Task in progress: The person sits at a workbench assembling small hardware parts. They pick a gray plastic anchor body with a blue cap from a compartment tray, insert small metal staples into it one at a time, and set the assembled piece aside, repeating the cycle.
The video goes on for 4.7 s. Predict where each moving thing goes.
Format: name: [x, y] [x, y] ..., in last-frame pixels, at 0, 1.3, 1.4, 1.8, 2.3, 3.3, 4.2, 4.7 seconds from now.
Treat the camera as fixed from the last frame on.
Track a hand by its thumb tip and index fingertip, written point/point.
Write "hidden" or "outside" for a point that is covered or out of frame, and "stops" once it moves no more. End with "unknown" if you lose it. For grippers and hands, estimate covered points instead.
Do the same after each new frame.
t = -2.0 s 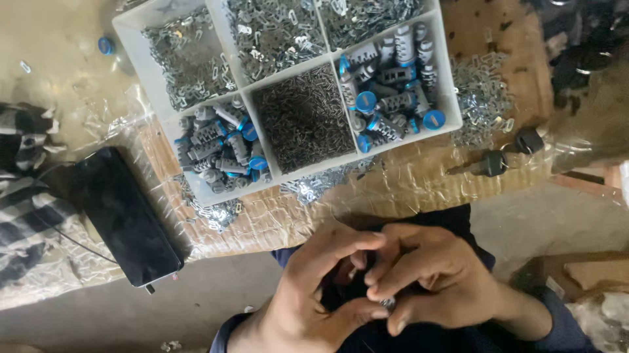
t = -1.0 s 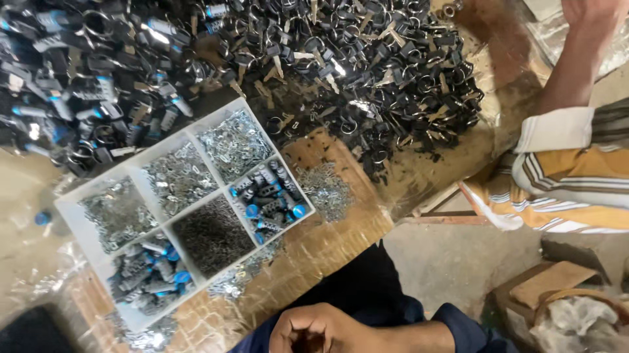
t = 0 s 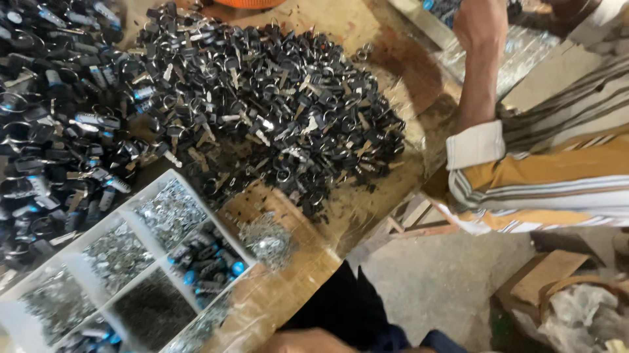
gray cylinder with blue cap: hidden [136, 299] [140, 298] [153, 297] [140, 290] [158, 284] [172, 288] [170, 290]
left hand: [201, 332]/[198, 322] [163, 323]/[162, 314] [162, 322]/[161, 313] [162, 322]/[161, 312] [162, 319]/[157, 315] [168, 317]/[164, 301] [162, 298]/[149, 295] [158, 301]/[142, 300]

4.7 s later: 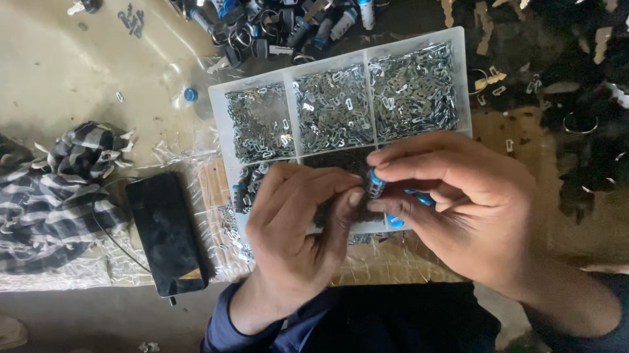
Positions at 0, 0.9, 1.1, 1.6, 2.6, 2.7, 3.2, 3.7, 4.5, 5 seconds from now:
gray cylinder with blue cap: [375, 184] [371, 188] [374, 193] [386, 169] [387, 173] [385, 177] [382, 189] [381, 191] [378, 187] [384, 180]
left hand: [357, 188]/[346, 178] [368, 188]/[352, 188] [367, 193]/[351, 190] [356, 187]/[349, 171] [360, 189]/[351, 182] [365, 190]/[357, 182] [370, 194]/[356, 186] [371, 202]/[357, 192] [357, 201]/[347, 185] [352, 188]/[347, 179]
right hand: [388, 204]/[383, 171] [386, 211]/[385, 184] [383, 214]/[384, 185] [389, 197]/[390, 153] [392, 197]/[395, 159] [394, 199]/[395, 163] [395, 207]/[393, 181] [391, 209]/[391, 183] [392, 203]/[392, 170] [393, 199]/[396, 160]

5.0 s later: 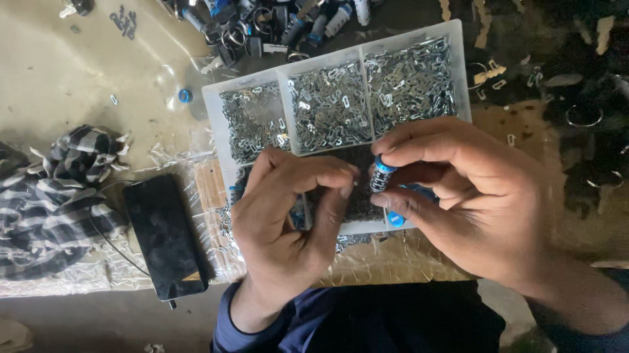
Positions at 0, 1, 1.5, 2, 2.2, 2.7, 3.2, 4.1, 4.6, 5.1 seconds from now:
gray cylinder with blue cap: [380, 176] [383, 171] [379, 183] [381, 190] [382, 193] [377, 195] [386, 173] [451, 198] [466, 349] [452, 313]
left hand: [348, 184]/[342, 176] [360, 186]/[350, 174] [369, 190]/[357, 179] [370, 193]/[354, 187] [370, 196]/[355, 189] [376, 196]/[359, 181] [360, 190]/[355, 177] [285, 284]/[287, 266] unknown
right hand: [390, 195]/[392, 155] [392, 193]/[393, 152] [391, 195]/[386, 164] [385, 207]/[385, 173] [383, 209]/[383, 176] [382, 205]/[381, 174] [392, 189]/[395, 152] [449, 235]/[472, 180] outside/[474, 338] [448, 329]/[458, 305]

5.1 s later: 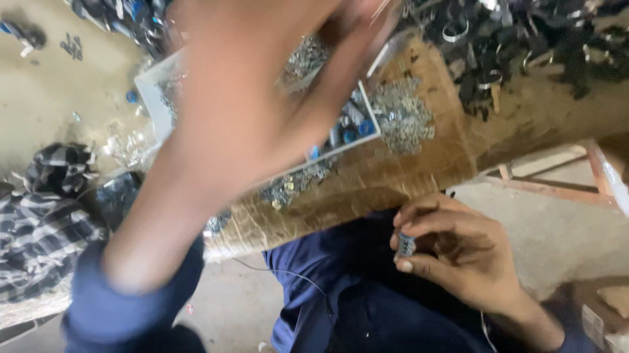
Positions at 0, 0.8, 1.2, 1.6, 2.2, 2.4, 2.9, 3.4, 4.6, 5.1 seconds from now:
gray cylinder with blue cap: [406, 244] [481, 210] [576, 178] [518, 152] [445, 255] [397, 255] [340, 270] [399, 257] [351, 270] [348, 272]
black-headed keys on a ring: [378, 24] [367, 218] [459, 162] [437, 162] stops
left hand: [316, 80]/[324, 80] [370, 238]/[377, 221] [428, 195]/[432, 172] [343, 230]/[348, 216] [374, 228]/[374, 207] [342, 244]/[336, 238] [336, 292]/[337, 274] [324, 243]/[308, 212] [332, 293]/[323, 265] [267, 259]/[244, 233]
right hand: [408, 262]/[407, 233] [475, 229]/[498, 196] [534, 203]/[588, 161] [497, 177]/[534, 129] [437, 276]/[449, 240] [400, 278]/[401, 235] [357, 298]/[343, 267] [397, 275]/[396, 236] [362, 292]/[352, 264] [355, 292]/[344, 255]

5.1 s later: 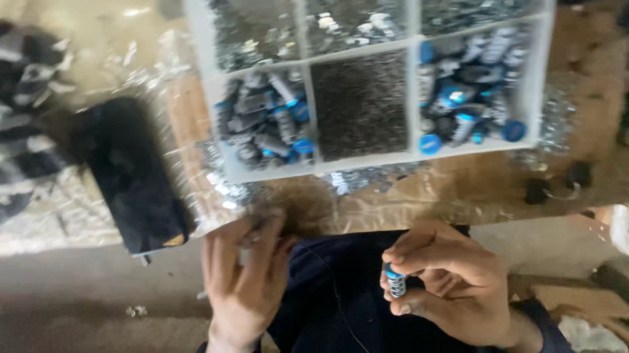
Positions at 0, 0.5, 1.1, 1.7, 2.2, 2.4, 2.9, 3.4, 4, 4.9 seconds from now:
gray cylinder with blue cap: [395, 280] [417, 274] [411, 270] [431, 286] [500, 270] [504, 284] [443, 261] [450, 306] [468, 273] [378, 277]
left hand: [287, 237]/[267, 204] [271, 222]/[270, 223] [290, 244]/[292, 242] [450, 292]/[451, 241] [456, 230]/[455, 185] [433, 245]/[445, 220] [437, 292]/[462, 276] [471, 308]/[495, 272] [397, 246]/[409, 234] [294, 238]/[275, 210]
right hand: [396, 302]/[396, 261] [417, 296]/[422, 257] [409, 290]/[414, 246] [442, 303]/[448, 268] [485, 293]/[515, 256] [490, 297]/[515, 261] [438, 284]/[450, 249] [449, 311]/[455, 279] [462, 293]/[475, 253] [387, 296]/[378, 254]

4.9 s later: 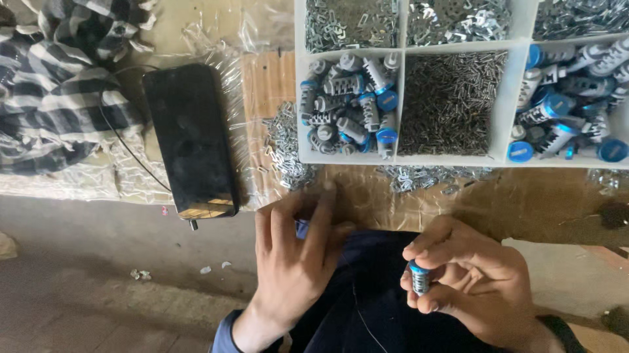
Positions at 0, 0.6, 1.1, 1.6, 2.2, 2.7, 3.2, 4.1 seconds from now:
gray cylinder with blue cap: [420, 278] [461, 267] [435, 268] [547, 294] [431, 269] hidden hidden hidden
gray cylinder with blue cap: hidden hidden hidden hidden hidden hidden [604, 56] [516, 118]
black-headed keys on a ring: [617, 216] [617, 216] [617, 216] [617, 216] [386, 277] hidden hidden hidden
left hand: [335, 228]/[324, 197] [458, 281]/[459, 271] [433, 282]/[445, 274] [529, 288]/[560, 260] [444, 297]/[419, 275] [404, 141]/[426, 106] [457, 105]/[450, 98] [496, 133]/[470, 106]
right hand: [426, 298]/[423, 256] [454, 290]/[470, 249] [436, 290]/[445, 253] [563, 317]/[563, 286] [459, 276]/[454, 255] [539, 165]/[592, 116] outside [507, 149]/[541, 105]

